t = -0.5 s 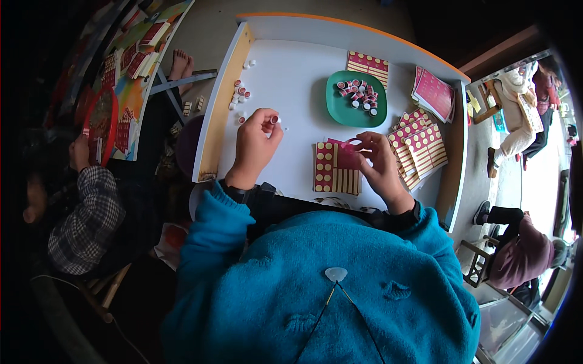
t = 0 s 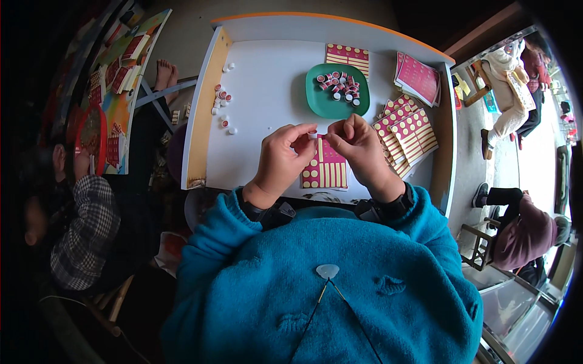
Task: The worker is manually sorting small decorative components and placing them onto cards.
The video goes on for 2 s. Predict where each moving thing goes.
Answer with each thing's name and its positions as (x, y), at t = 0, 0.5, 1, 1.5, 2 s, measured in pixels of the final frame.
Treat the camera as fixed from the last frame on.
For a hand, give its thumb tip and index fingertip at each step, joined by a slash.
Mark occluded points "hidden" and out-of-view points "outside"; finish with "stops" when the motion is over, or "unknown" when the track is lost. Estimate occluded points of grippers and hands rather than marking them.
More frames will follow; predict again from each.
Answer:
right hand: (326, 137)/(347, 136) (320, 140)/(343, 138) (319, 141)/(340, 138) (326, 140)/(331, 138) (326, 144)/(334, 139)

